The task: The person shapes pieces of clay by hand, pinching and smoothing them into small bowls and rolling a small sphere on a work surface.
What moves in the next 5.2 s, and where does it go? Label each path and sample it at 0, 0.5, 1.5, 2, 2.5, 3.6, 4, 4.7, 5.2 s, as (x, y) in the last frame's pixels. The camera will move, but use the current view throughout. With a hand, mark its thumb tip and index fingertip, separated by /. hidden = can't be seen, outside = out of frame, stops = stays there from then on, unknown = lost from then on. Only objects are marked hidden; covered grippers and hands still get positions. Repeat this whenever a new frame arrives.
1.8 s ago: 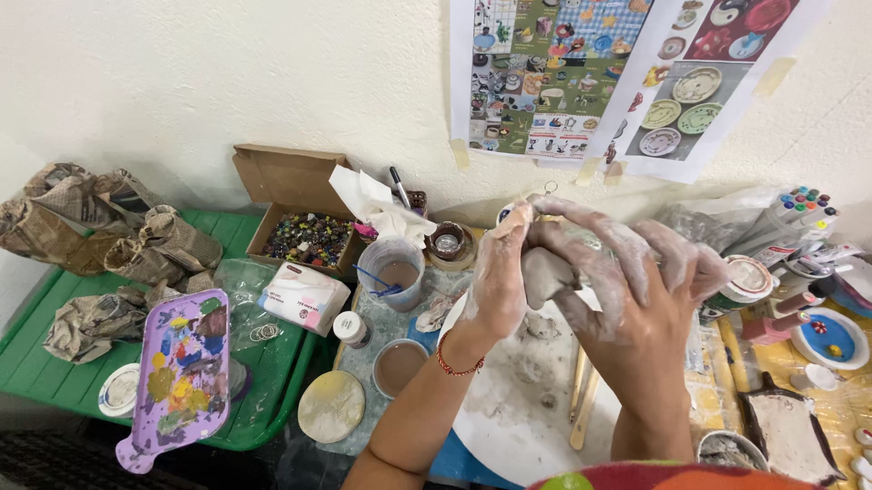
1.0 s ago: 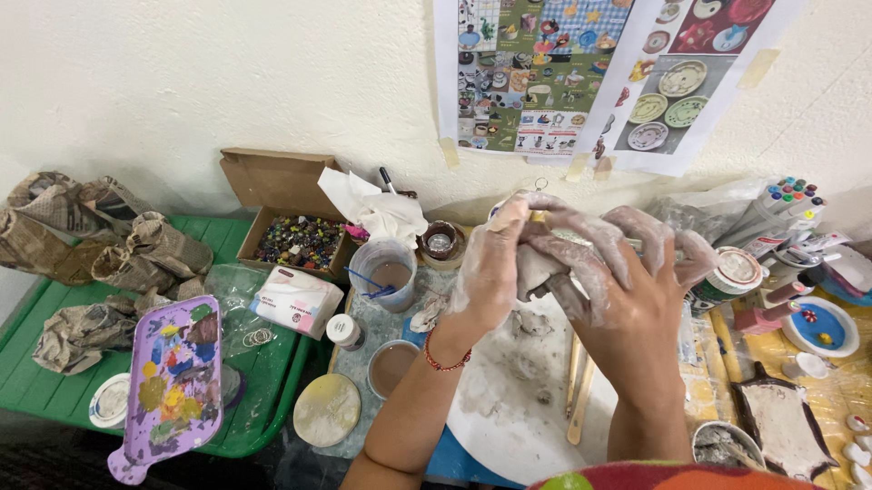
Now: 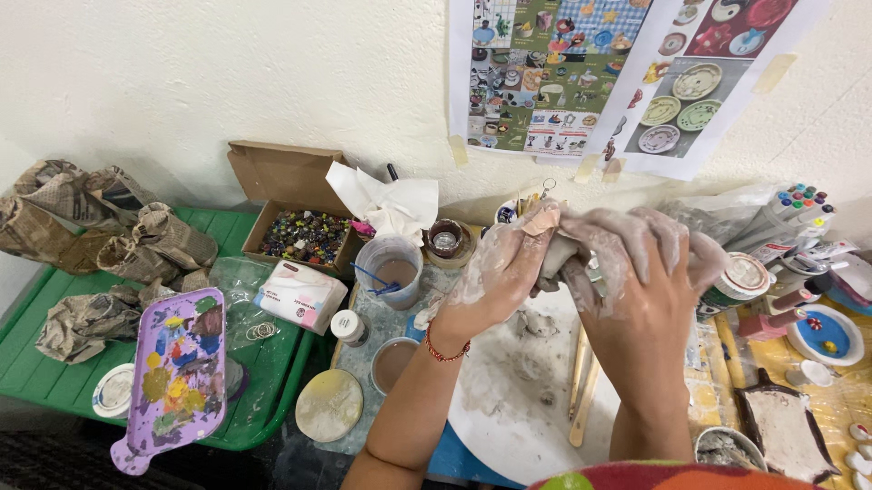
small gray clay bowl: (559, 260) (545, 273) (532, 248) hidden hidden (510, 306) (532, 311) (529, 297) (531, 293)
left hand: (541, 233)/(555, 214) (533, 229)/(548, 213) (526, 203)/(540, 201) (421, 216)/(422, 218) (416, 264)/(427, 261) (501, 262)/(509, 217) (537, 264)/(557, 236) (529, 257)/(532, 210) (516, 235)/(534, 269)
right hand: (572, 270)/(576, 232) (563, 275)/(566, 242) (618, 243)/(612, 251) (449, 339)/(437, 321) (431, 373)/(406, 348) (513, 315)/(517, 280) (540, 299)/(540, 279) (536, 343)/(537, 334) (629, 307)/(646, 300)

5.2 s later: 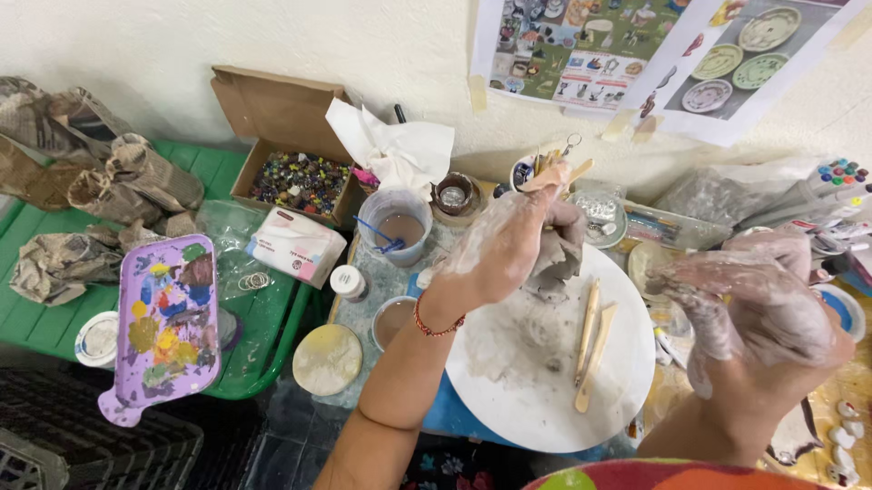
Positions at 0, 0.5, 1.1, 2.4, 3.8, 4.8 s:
small gray clay bowl: (553, 259) (562, 240) (547, 243) (552, 172) stops
small gray clay lump: (659, 282) (640, 274) (674, 251) (672, 258) (608, 269) hidden
left hand: (546, 191)/(557, 231) (540, 162)/(575, 215) (552, 201)/(563, 193) (491, 153)/(550, 136) (486, 160)/(557, 145) (488, 153)/(548, 140)
right hand: (670, 283)/(690, 277) (675, 239)/(683, 227) (642, 255)/(660, 222) (645, 239)/(652, 237) (591, 263)/(586, 258) (670, 256)/(640, 274)

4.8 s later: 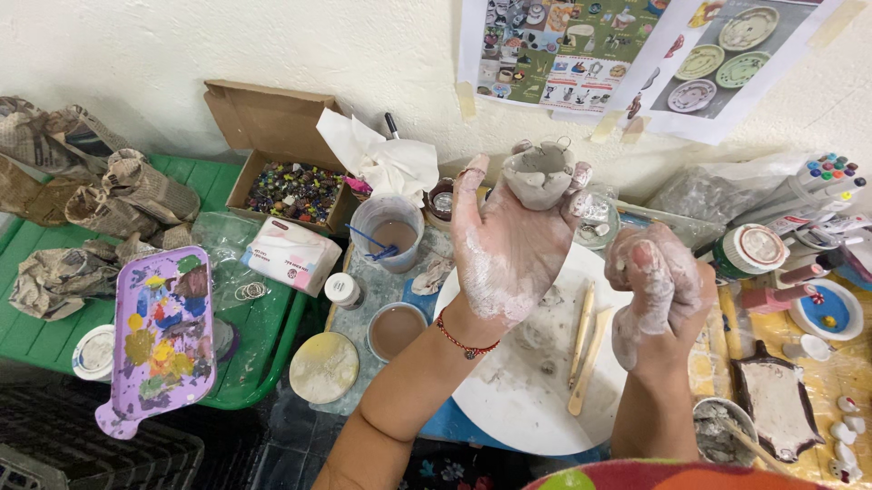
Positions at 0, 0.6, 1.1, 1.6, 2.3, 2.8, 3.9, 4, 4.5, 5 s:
small gray clay bowl: (538, 174) (551, 179) stops
left hand: (472, 160)/(530, 146) (487, 164)/(546, 149) (487, 167)/(548, 155) (489, 167)/(550, 155) (490, 167)/(580, 167) (491, 165)/(551, 151) (495, 168)/(549, 153) (494, 171)/(556, 155) (489, 165)/(559, 154) (491, 167)/(551, 151)
right hand: (652, 258)/(626, 277) (653, 279)/(619, 275) (614, 267)/(609, 257) (662, 271)/(640, 262) (618, 271)/(591, 237) (657, 256)/(625, 263) (632, 263)/(613, 252) (618, 264)/(601, 249) (658, 283)/(591, 244) (629, 299)/(599, 285)

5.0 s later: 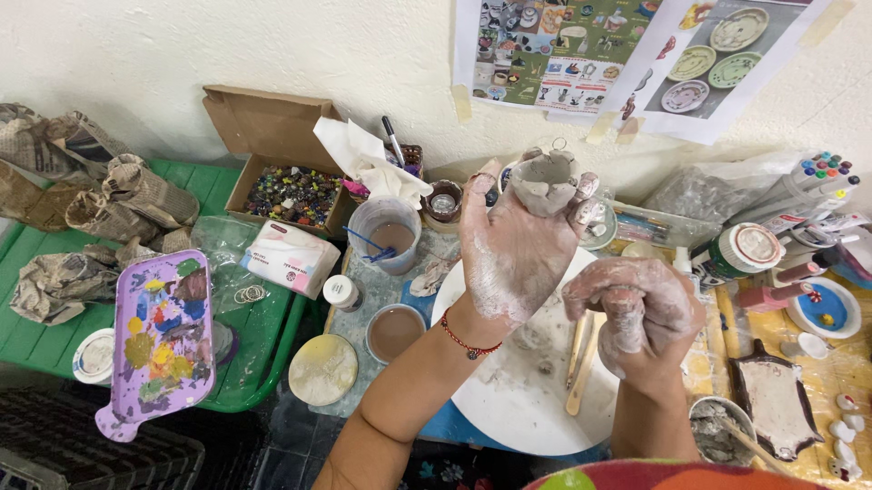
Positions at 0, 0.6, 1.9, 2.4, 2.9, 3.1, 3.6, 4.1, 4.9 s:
small gray clay lump: (625, 272) (645, 281) (637, 251) (637, 251) (644, 283) (644, 276) (645, 257) (635, 258) (620, 259)
right hand: (622, 297)/(593, 284) (687, 265)/(628, 294) (647, 263)/(598, 272) (688, 263)/(626, 278) (664, 295)/(616, 300) (673, 281)/(624, 308) (633, 284)/(601, 252) (631, 298)/(598, 295) (636, 262)/(603, 247)

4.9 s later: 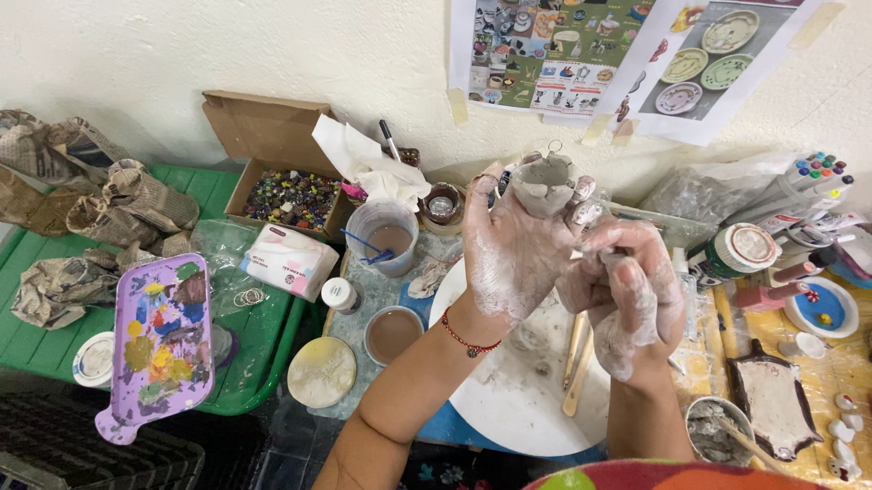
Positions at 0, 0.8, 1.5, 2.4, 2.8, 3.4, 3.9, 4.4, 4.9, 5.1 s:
small gray clay bowl: (542, 184) (542, 185) (544, 184) (536, 184) (535, 195) (537, 193) (536, 191) (533, 195) (516, 336) (505, 383)
small gray clay lump: (613, 259) (608, 293) hidden hidden (619, 280) (591, 290) (578, 257) (589, 338) (598, 397) (601, 417)
left hand: (491, 169)/(544, 157) (491, 168)/(545, 161) (490, 166)/(542, 156) (479, 166)/(540, 153) (481, 171)/(534, 161) (488, 175)/(530, 158) (482, 177)/(535, 159) (480, 185)/(523, 170) (564, 376)/(517, 305) (538, 427)/(519, 346)
right hand: (628, 261)/(597, 247) (587, 293)/(580, 266) (647, 260)/(632, 281) (623, 274)/(608, 270) (635, 268)/(619, 267) (565, 300)/(580, 269) (555, 264)/(566, 255) (589, 311)/(600, 293) (601, 407)/(618, 390) (591, 425)/(604, 406)

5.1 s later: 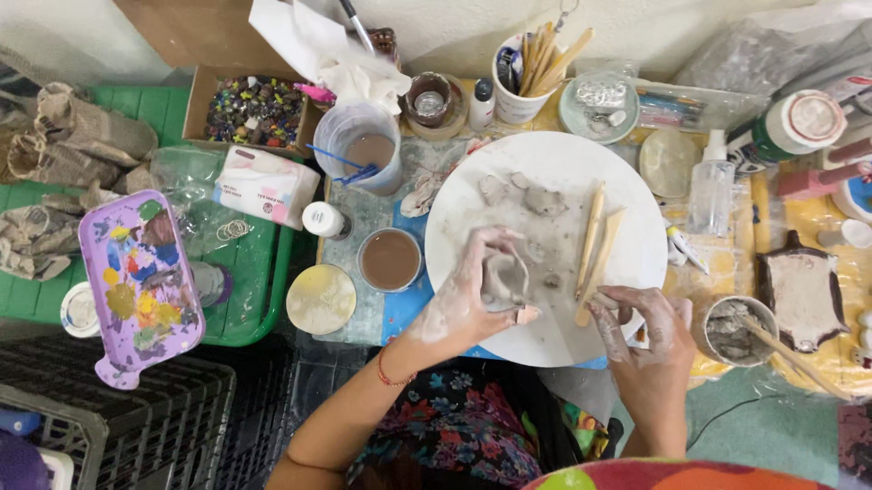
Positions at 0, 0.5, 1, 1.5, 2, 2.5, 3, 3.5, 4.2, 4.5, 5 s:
small gray clay bowl: (503, 278) (510, 295) (510, 295) (510, 295) (510, 295) hidden hidden hidden hidden hidden hidden
small gray clay lump: (605, 302) (588, 299) hidden hidden hidden (527, 274) (546, 326) (530, 343) (525, 369) (535, 378) (529, 369)
left hand: (538, 318)/(515, 237) (550, 334)/(515, 226) (437, 231)/(480, 161) (414, 263)/(463, 167) (399, 189)/(486, 126) (474, 201)/(546, 129) (433, 278)/(556, 195) (426, 291)/(550, 220) (361, 373)/(524, 251) (361, 379)/(560, 255) (377, 371)/(530, 248)
right hand: (594, 311)/(609, 291) (578, 309)/(590, 279) (434, 293)/(456, 200) (411, 274)/(438, 150) (438, 268)/(476, 128) (637, 228)/(626, 164) (547, 302)/(540, 268) (536, 320)/(533, 274) (532, 331)/(525, 320) (548, 338)/(540, 324) (533, 335)/(533, 322)

